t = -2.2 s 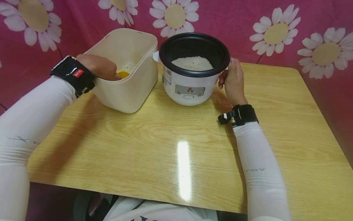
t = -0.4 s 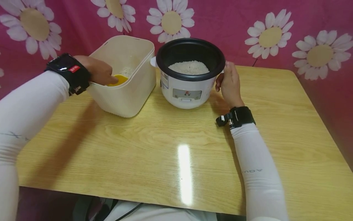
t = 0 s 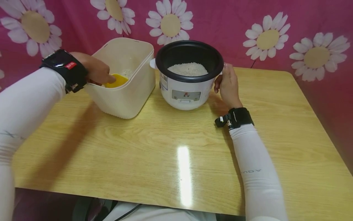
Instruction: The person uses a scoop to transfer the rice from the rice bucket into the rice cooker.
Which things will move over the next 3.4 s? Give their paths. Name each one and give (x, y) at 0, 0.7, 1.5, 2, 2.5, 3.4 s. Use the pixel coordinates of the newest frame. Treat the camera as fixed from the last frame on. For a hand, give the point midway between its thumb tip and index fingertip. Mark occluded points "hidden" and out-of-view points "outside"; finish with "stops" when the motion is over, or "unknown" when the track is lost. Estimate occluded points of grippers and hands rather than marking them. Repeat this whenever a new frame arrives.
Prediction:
yellow plastic scoop: (117, 80) (112, 76) (108, 71) (102, 67) (95, 65) (114, 51)
left hand: (114, 86) (108, 79) (99, 74) (89, 72) (83, 70) (102, 60)

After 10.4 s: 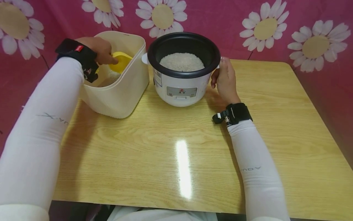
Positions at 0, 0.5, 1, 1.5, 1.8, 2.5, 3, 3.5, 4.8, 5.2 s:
yellow plastic scoop: (121, 62) (121, 62) (120, 62) (120, 62) (120, 62) (121, 62) (121, 62) (121, 62) (119, 68) (118, 69)
left hand: (118, 66) (118, 65) (118, 65) (119, 65) (118, 65) (118, 65) (118, 65) (118, 65) (120, 72) (119, 73)

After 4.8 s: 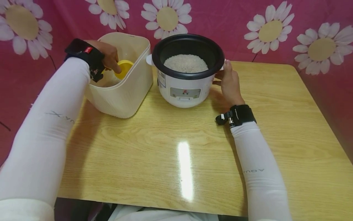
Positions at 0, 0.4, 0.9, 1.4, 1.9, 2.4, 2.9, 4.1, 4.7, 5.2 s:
yellow plastic scoop: (124, 69) (123, 70) (123, 70) (119, 74) (118, 76) (114, 78) (112, 80) (112, 82) (112, 81) (117, 80)
left hand: (124, 73) (124, 74) (122, 75) (119, 78) (118, 79) (115, 80) (115, 82) (110, 85) (114, 83) (120, 81)

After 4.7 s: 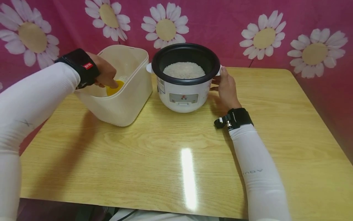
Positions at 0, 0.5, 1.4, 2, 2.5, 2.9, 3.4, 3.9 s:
yellow plastic scoop: (114, 88) (119, 87) (118, 87) (115, 83) (113, 80) (110, 79) (108, 76) (101, 74)
left hand: (116, 90) (122, 88) (120, 83) (109, 84) (104, 82) (101, 82) (95, 79) (89, 78)

